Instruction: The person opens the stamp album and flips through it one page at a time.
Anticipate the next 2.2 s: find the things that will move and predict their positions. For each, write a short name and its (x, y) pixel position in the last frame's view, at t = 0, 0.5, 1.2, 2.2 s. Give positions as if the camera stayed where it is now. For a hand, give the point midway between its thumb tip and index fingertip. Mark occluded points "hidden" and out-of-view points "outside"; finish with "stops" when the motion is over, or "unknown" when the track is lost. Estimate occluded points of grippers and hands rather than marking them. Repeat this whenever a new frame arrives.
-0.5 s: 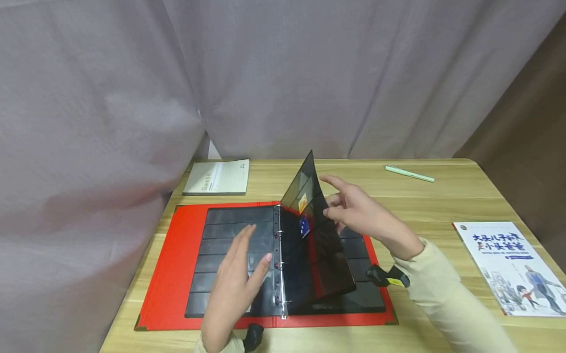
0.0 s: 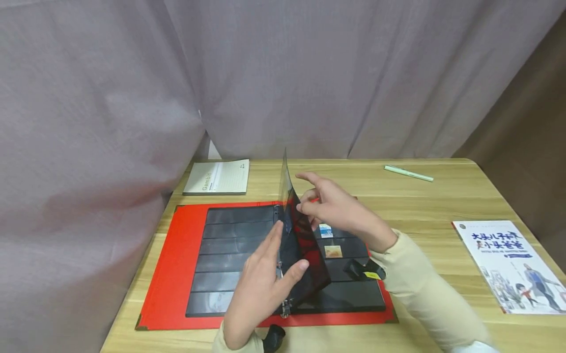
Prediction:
black album page with orange and dark blue stamps: (299, 240) (288, 244) (268, 239) (253, 246)
left hand: (303, 238) (308, 243) (281, 240) (241, 247)
right hand: (306, 190) (288, 192) (293, 194) (349, 217)

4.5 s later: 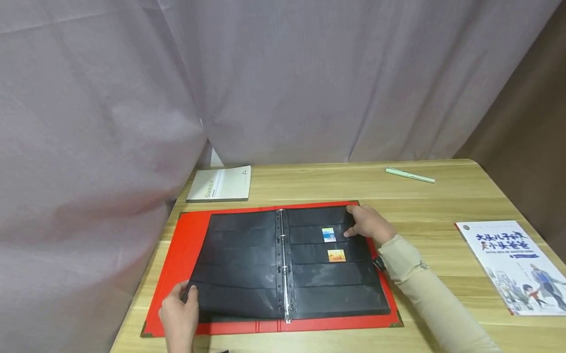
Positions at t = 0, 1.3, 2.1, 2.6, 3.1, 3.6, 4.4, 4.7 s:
black album page with light blue and orange stamps: (333, 260) (333, 260) (331, 259) (332, 257) (333, 255) (331, 253) (319, 244) (308, 245)
left hand: (201, 284) (217, 278) (231, 264) (242, 258) (248, 253) (259, 248) (285, 226) (301, 219)
right hand: (355, 221) (355, 221) (354, 220) (355, 212) (367, 209) (367, 219) (338, 200) (320, 196)

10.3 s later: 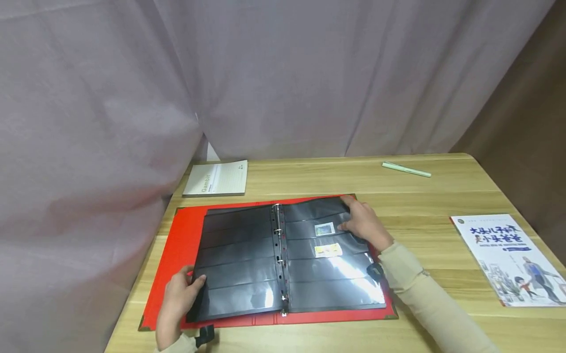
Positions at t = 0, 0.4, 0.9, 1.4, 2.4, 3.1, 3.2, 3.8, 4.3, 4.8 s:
black album page with light blue and orange stamps: (238, 260) (236, 259) (235, 258) (216, 261) (216, 261) (216, 261) (216, 261) (216, 261) (216, 261) hidden
black album page with green-blue and yellow stamps: (329, 253) (329, 251) (329, 251) (326, 246) (308, 238) (289, 256) (284, 254) (267, 241) (249, 241) (237, 247)
left hand: (210, 271) (209, 271) (208, 270) (214, 272) (283, 214) (298, 203) (295, 204) (267, 206) (240, 213) (218, 222)
right hand: (350, 211) (358, 210) (367, 217) (360, 213) (323, 191) (287, 190) (284, 190) (307, 200) (339, 219) (344, 220)

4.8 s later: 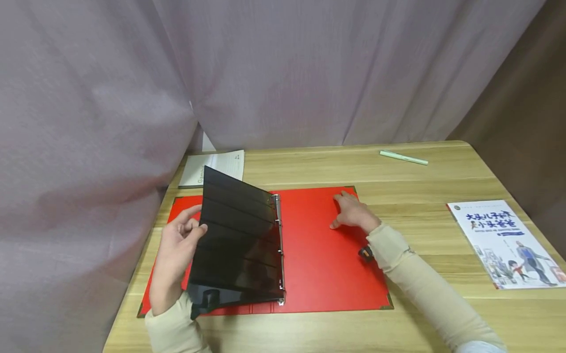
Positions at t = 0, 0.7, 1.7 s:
black album page with green-blue and yellow stamps: (236, 238) (229, 243) (233, 250)
left hand: (216, 214) (202, 229) (203, 256)

